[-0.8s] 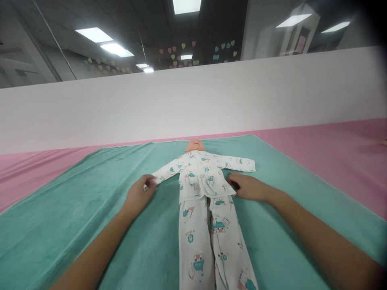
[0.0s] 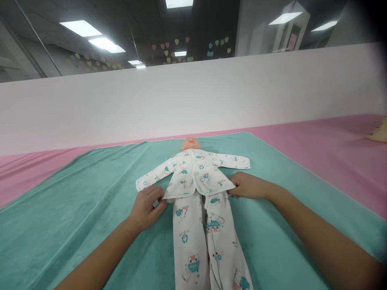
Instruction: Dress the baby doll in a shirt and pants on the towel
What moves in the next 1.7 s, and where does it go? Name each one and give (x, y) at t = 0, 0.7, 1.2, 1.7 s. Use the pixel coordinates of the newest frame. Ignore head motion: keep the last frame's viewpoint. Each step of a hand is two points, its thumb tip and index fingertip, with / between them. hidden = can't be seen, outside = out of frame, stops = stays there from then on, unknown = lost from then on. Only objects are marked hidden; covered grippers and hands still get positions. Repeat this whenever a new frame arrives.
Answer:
left hand: (163, 199)/(161, 206) (167, 210)/(163, 215) (169, 205)/(169, 207) (177, 205)/(181, 202)
right hand: (231, 193)/(239, 199) (233, 202)/(240, 202) (239, 206)/(245, 209) (207, 196)/(200, 183)

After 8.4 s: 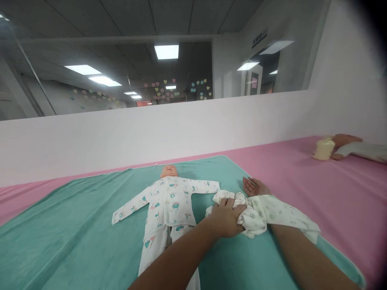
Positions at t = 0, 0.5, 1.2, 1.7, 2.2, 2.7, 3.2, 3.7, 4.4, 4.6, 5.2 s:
bundle of pale white baby clothes: (257, 213) (256, 226) (244, 223) stops
left hand: (248, 230)/(246, 207) (267, 250)/(260, 213) (156, 189)/(162, 182) (160, 187)/(167, 180) (162, 186)/(167, 180) (161, 188)/(167, 182) (160, 204)/(164, 193) stops
right hand: (250, 176)/(246, 179) (244, 179)/(240, 181) (163, 182)/(167, 184) (169, 179)/(170, 184) (172, 179)/(172, 185) (171, 181)/(172, 180) (164, 201)/(166, 193) (167, 200)/(169, 200) (171, 199)/(166, 194) stops

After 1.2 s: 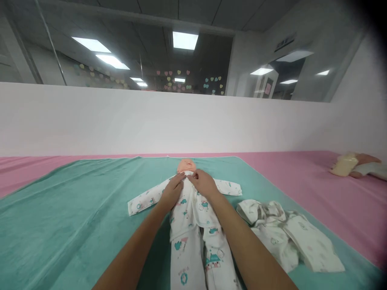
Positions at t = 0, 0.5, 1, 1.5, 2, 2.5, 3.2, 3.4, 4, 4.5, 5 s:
left hand: (182, 182)/(187, 176) (185, 181)/(190, 175) (187, 180)/(190, 175) (187, 183)/(191, 177) (189, 201)/(191, 189) stops
right hand: (189, 176)/(193, 180) (194, 174)/(194, 179) (196, 174)/(196, 180) (196, 176)/(197, 175) (195, 197)/(196, 189) (198, 197)/(200, 197) (203, 196)/(196, 190) (203, 196)/(195, 191) (206, 197)/(197, 193) (195, 195)/(200, 194) (201, 195)/(204, 200)

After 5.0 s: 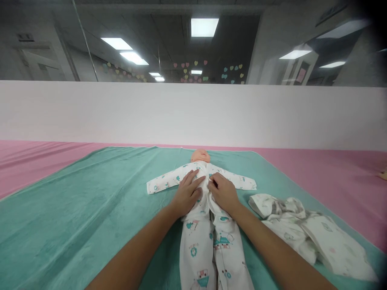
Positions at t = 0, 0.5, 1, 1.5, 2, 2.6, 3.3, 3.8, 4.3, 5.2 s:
left hand: (199, 188)/(205, 177) (197, 188)/(205, 177) (197, 186)/(206, 174) (198, 186)/(206, 175) (199, 186)/(207, 174) (197, 186)/(206, 174) (197, 187)/(204, 175) (203, 192)/(208, 185) (203, 196)/(209, 187) (205, 199)/(211, 187)
right hand: (212, 182)/(214, 187) (212, 178)/(211, 179) (212, 176)/(208, 176) (210, 176)/(207, 177) (211, 176)/(210, 177) (210, 174)/(212, 177) (216, 181)/(215, 174) (210, 183)/(215, 189) (206, 195)/(219, 200) (214, 197)/(221, 201)

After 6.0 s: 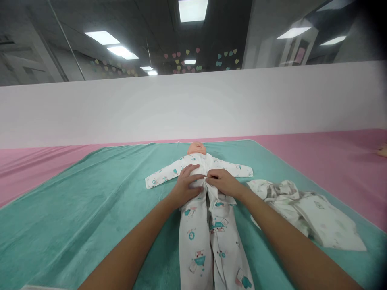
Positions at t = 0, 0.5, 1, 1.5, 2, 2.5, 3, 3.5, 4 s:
left hand: (201, 188)/(206, 177) (198, 187)/(206, 179) (199, 187)/(206, 180) (198, 186)/(204, 176) (197, 186)/(203, 170) (196, 185)/(204, 171) (196, 185)/(204, 173) (195, 185)/(205, 175) (193, 176)/(196, 180)
right hand: (209, 179)/(216, 183) (209, 181)/(215, 184) (210, 183)/(215, 184) (208, 178)/(211, 182) (208, 177)/(204, 177) (209, 179)/(204, 178) (210, 178)/(208, 179) (214, 176)/(209, 176) (228, 169)/(222, 168)

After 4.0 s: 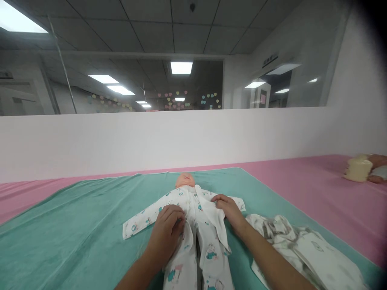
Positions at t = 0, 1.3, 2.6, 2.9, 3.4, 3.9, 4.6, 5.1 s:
baby doll: (191, 214) (191, 214) (189, 221) (190, 221) (200, 221) (207, 219) (192, 222) (190, 227)
white baby shirt with teal print: (192, 206) (190, 207) (184, 211) (184, 214) (168, 222) (171, 224) (177, 225) (180, 225)
left hand: (181, 219)/(184, 224) (161, 211)/(155, 201) (133, 218)/(138, 215) (134, 217)/(139, 215) (129, 220)/(133, 215) (123, 224)/(126, 217) (132, 215)/(135, 211) (136, 216)/(139, 214)
right hand: (219, 205)/(213, 203) (205, 206)/(200, 200) (162, 215)/(162, 206) (166, 213)/(162, 206) (180, 198)/(174, 189) (189, 194)/(182, 184) (154, 223)/(153, 214) (166, 221)/(163, 210)

